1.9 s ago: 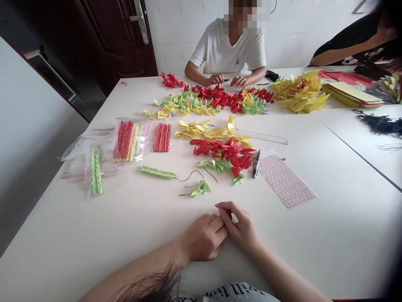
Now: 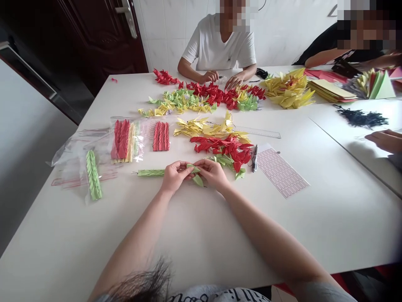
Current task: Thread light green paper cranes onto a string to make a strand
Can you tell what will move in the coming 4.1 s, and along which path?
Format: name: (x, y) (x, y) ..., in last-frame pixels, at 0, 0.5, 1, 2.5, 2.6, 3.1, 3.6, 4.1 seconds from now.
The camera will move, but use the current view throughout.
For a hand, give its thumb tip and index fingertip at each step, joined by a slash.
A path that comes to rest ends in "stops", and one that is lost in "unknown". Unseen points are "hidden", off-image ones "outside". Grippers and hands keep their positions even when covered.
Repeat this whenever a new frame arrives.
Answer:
left hand: (197, 166)/(193, 165) (193, 163)/(191, 170) (193, 165)/(192, 172) (190, 169)/(189, 169) (190, 169)/(190, 169) (190, 171)/(191, 170) stops

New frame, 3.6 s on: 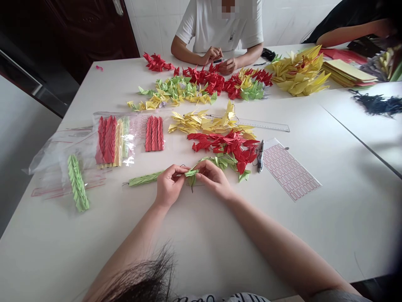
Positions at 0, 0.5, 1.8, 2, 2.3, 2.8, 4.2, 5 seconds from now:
left hand: (187, 174)/(187, 174) (188, 176)/(188, 177) (188, 168)/(190, 171) (187, 166)/(187, 172) (193, 175)/(192, 172) (189, 174)/(185, 163) (191, 175)/(189, 163) (194, 175)/(192, 171)
right hand: (196, 173)/(195, 172) (196, 176)/(197, 175) (199, 168)/(201, 170) (198, 171)/(200, 168) (196, 173)/(200, 167) (194, 176)/(199, 165) (196, 174)/(194, 174) (194, 174)/(193, 174)

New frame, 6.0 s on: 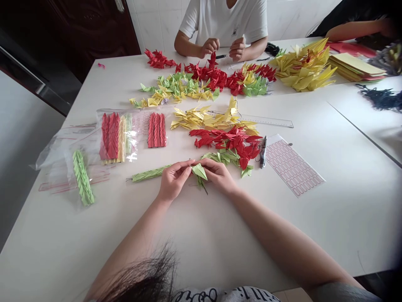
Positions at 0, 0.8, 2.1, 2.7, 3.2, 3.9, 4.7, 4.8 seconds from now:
light green paper crane: (199, 171) (196, 167) (198, 167) (189, 164) (184, 162) (185, 162) (192, 167) (192, 168)
left hand: (192, 168)/(195, 161) (190, 170)/(193, 170) (195, 169)/(193, 170) (184, 161)/(184, 169) (179, 158)/(179, 166) (182, 160)/(176, 158) (186, 161)/(190, 168) (186, 161)/(190, 168)
right hand: (199, 167)/(191, 166) (201, 168)/(201, 169) (195, 170)/(197, 163) (202, 165)/(199, 165) (205, 160)/(196, 162) (195, 177)/(195, 176) (202, 171)/(203, 171) (202, 171)/(201, 171)

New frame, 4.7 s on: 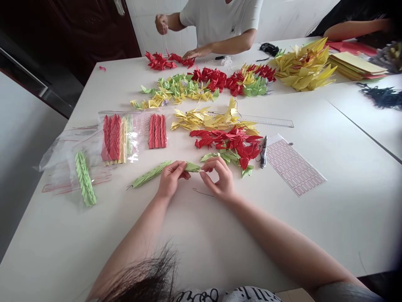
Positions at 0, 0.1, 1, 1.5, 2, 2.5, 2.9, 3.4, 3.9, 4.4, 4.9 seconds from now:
light green paper crane: (192, 168) (192, 168) (195, 168) (195, 168) (195, 171) (200, 173) (201, 169) (200, 166) (202, 165) (206, 164) (208, 160)
left hand: (186, 161)/(190, 168) (187, 162)/(191, 168) (191, 163)/(194, 171) (190, 163)/(193, 171) (191, 164)/(196, 170) (196, 168)/(198, 173) (198, 172)/(197, 173) (197, 169)/(195, 170) (194, 169)/(195, 167) (194, 173)/(193, 164) (195, 169)/(195, 171)
right hand: (202, 172)/(203, 171) (202, 171)/(202, 171) (202, 168)/(201, 168) (205, 164)/(205, 168) (201, 170)/(198, 170) (206, 170)/(200, 170) (212, 170)/(206, 169) (216, 168)/(212, 170) (224, 161)/(221, 163) (222, 157)/(221, 160) (236, 150)/(234, 154)

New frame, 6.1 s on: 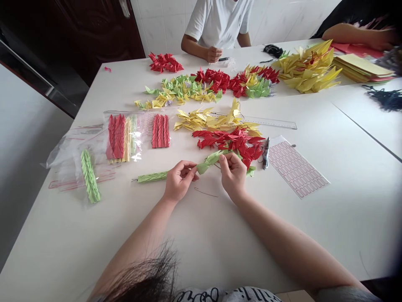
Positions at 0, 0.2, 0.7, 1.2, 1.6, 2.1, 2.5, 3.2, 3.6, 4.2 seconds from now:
stacked strand of light green paper cranes: (155, 176) (157, 176) (158, 176) (158, 177) (157, 177) (160, 174) (167, 166) stops
light green paper crane: (203, 167) (208, 168) (205, 166) (205, 169) (185, 159) (199, 165) (200, 166) (201, 168) stops
left hand: (199, 168)/(197, 167) (206, 175)/(198, 165) (206, 177)/(203, 164) (199, 174)/(198, 175) (186, 161)/(183, 163) (195, 167)/(194, 163) (195, 166)/(195, 165) stops
right hand: (219, 154)/(223, 166) (215, 158)/(217, 168) (214, 160)/(214, 169) (224, 157)/(222, 166) (211, 169)/(216, 177) (203, 169)/(207, 164) (205, 168)/(209, 166) (203, 173)/(200, 168) (203, 168)/(201, 165) (199, 172)/(199, 169)

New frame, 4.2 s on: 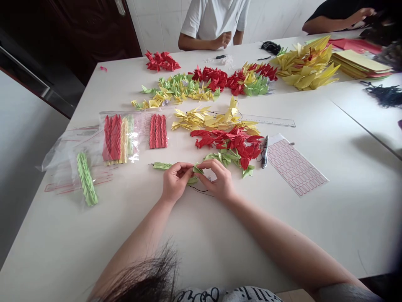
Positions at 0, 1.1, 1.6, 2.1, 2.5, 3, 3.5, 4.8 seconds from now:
stacked strand of light green paper cranes: (165, 166) (169, 163) (173, 162) (171, 161) (173, 161) (175, 160) (173, 163) (175, 164)
left hand: (195, 168)/(194, 168) (191, 171)/(194, 165) (201, 174)/(193, 171) (197, 171)/(192, 162) (193, 174)/(194, 160) (194, 173)/(197, 164) (195, 168)/(195, 175) (196, 169)/(195, 166)
right hand: (198, 172)/(197, 169) (204, 166)/(201, 167) (205, 166)/(202, 166) (203, 170)/(201, 170) (196, 172)/(199, 169) (198, 171)/(203, 173) (203, 167)/(200, 167) (202, 169)/(199, 170)

